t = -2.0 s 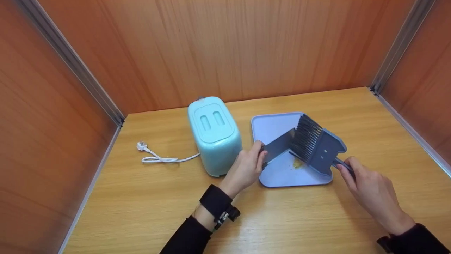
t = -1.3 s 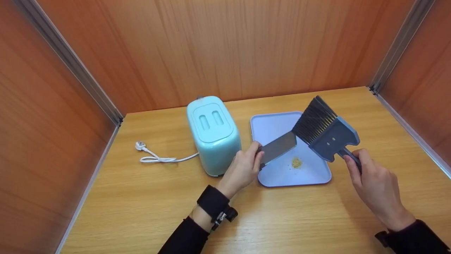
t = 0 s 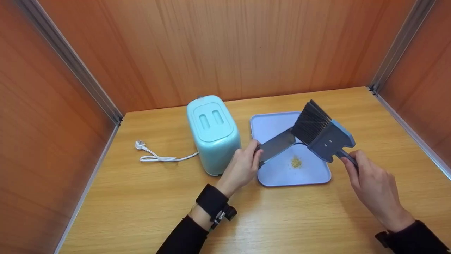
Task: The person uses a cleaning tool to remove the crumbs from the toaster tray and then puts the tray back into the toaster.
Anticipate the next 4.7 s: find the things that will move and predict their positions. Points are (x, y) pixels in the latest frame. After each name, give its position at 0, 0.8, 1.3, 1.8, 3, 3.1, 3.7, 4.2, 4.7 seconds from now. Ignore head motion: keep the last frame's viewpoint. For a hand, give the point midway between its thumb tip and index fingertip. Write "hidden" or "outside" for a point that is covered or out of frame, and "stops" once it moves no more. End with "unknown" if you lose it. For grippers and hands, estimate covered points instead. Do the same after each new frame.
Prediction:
blue-gray hand brush: (325, 135) (306, 151) (326, 137) (321, 143) (317, 148) (310, 152) (303, 153) (298, 156) (300, 156)
right hand: (343, 161) (328, 172) (345, 161) (342, 166) (338, 170) (332, 173) (323, 176) stops

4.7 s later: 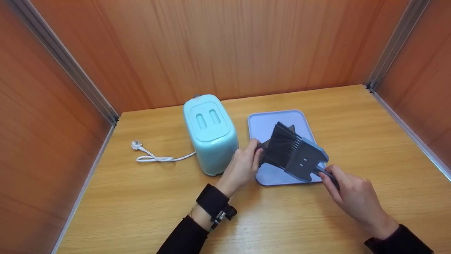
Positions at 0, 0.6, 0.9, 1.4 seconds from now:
blue-gray hand brush: (297, 155) (329, 138) (341, 134) (360, 135)
right hand: (320, 177) (347, 162) (359, 158) (374, 158)

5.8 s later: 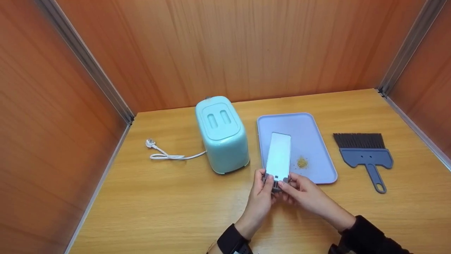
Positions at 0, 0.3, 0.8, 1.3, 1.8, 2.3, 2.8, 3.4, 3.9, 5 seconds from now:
metal toaster crumb tray: (278, 161) (277, 162) (275, 176) (267, 195) (252, 198) (245, 193) (242, 189) (239, 186) (239, 184) (237, 179)
left hand: (270, 175) (265, 174) (228, 160) (212, 157) (212, 147) (215, 148) stops
right hand: (274, 184) (276, 187) (283, 197) (277, 214) (263, 216) (253, 213) (248, 208) (244, 199) (244, 192) (241, 183)

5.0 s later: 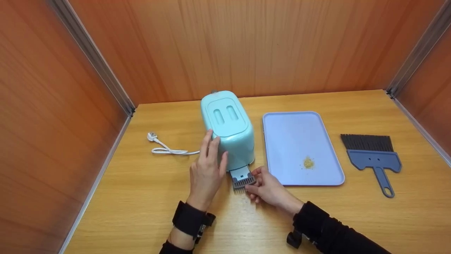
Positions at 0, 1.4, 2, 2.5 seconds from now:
right hand: (246, 182) (246, 163) (244, 161) (244, 160)

